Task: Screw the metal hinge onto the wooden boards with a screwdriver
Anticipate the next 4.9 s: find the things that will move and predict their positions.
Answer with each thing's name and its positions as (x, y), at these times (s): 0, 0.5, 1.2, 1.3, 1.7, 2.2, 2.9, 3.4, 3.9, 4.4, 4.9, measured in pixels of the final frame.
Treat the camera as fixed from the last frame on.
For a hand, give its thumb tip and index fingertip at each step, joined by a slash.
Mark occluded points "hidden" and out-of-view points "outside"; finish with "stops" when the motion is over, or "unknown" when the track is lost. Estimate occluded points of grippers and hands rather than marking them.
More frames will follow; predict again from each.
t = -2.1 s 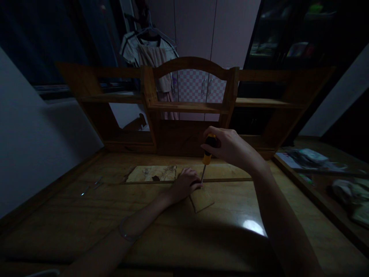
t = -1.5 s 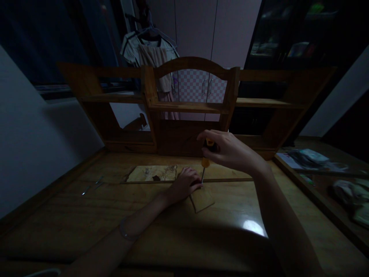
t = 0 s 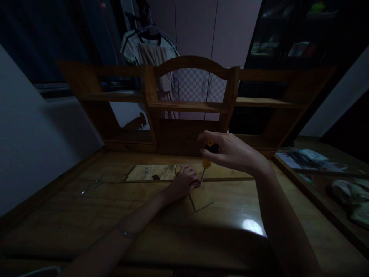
left hand: (202, 186)/(200, 185) (201, 185)/(200, 185) (202, 187)/(199, 184) (202, 187)/(199, 183) (202, 186)/(199, 183) (203, 186)/(199, 182) (203, 188)/(197, 184) (202, 181)/(194, 183) (191, 169)/(189, 174) (185, 168)/(188, 172) (196, 177)/(197, 172)
right hand: (203, 151)/(200, 144) (205, 151)/(204, 150) (205, 151)/(205, 151) (206, 153)/(203, 150) (203, 154)/(199, 151) (203, 152)/(193, 144) (201, 149)/(194, 144) (202, 149)/(195, 142) (198, 147)/(197, 143) (203, 151)/(195, 137) (203, 148)/(197, 137)

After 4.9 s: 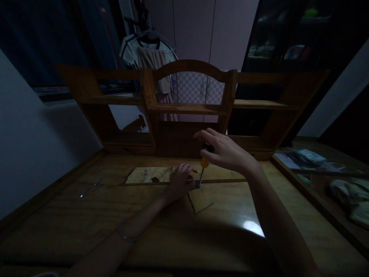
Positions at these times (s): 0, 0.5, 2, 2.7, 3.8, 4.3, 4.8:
yellow and black screwdriver: (205, 162) (204, 163) (206, 162) (208, 163) (206, 146) (275, 120) (278, 123)
left hand: (195, 179)/(197, 174) (201, 187)/(199, 183) (202, 189)/(198, 181) (201, 189)/(199, 182) (194, 173)/(195, 173) unknown
right hand: (202, 150)/(196, 139) (201, 150)/(196, 144) (203, 150)/(201, 143) (206, 149)/(202, 144) (212, 134)/(208, 116) (292, 105)/(321, 66) (296, 106)/(319, 69)

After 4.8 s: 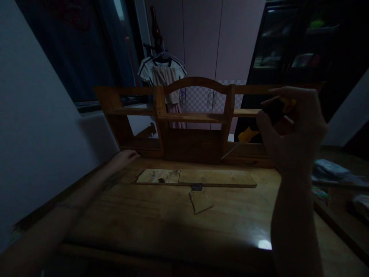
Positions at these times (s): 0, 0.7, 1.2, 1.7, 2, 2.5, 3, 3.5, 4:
small metal hinge: (197, 187) (196, 185) (196, 184) (197, 184) (197, 184) (198, 184) (198, 183) (194, 177) hidden
left hand: (149, 155)/(146, 156) (200, 191)/(198, 181) (198, 186)/(197, 182) (197, 186)/(197, 181) (198, 185)/(199, 182) (199, 185)/(200, 184) (198, 185)/(197, 183) (194, 177)/(194, 176) (193, 174)/(195, 175)
right hand: (265, 118)/(274, 94) (251, 113)/(273, 85) (254, 116)/(285, 84) (256, 115)/(282, 86) stops

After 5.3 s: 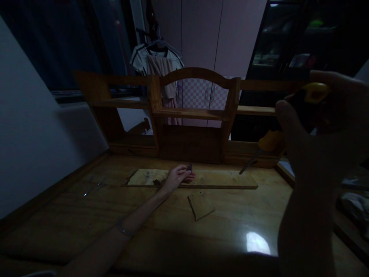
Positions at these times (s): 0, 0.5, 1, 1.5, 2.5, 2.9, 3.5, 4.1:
yellow and black screwdriver: (276, 136) (270, 137) (266, 139) (264, 140) (256, 142) (256, 142) (251, 143) (249, 143)
small metal hinge: (189, 168) (190, 169) (196, 175) (196, 177) (196, 184) stops
left hand: (192, 172)/(189, 171) (192, 172)/(191, 172) (196, 177)/(195, 179) (196, 176)/(194, 180) (198, 182)/(195, 182) (197, 181)/(195, 183) (196, 180)/(196, 184) (198, 183)/(195, 184)
right hand: (280, 112)/(317, 74) (272, 113)/(306, 77) (265, 116)/(298, 81) (259, 117)/(291, 83) (253, 118)/(279, 87) (255, 118)/(278, 87) (247, 120)/(270, 90) (249, 117)/(267, 92)

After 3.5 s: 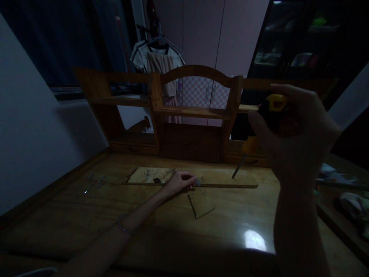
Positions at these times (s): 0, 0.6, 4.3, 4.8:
small square wooden board: (201, 204) (201, 204) (197, 204) (160, 192)
right hand: (251, 119)/(275, 88) (252, 116)/(272, 90) (199, 213)/(201, 191) (160, 211)/(157, 181)

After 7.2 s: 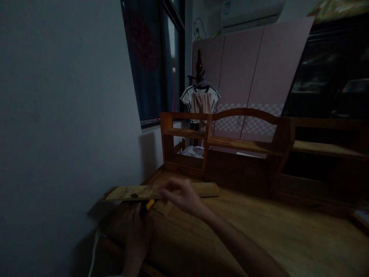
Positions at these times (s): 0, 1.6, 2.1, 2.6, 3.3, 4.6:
left hand: (150, 217)/(143, 204) (239, 206)/(245, 202) (244, 217)/(248, 217) (243, 214)/(244, 217) (246, 222)/(247, 218) (229, 207)/(233, 196)

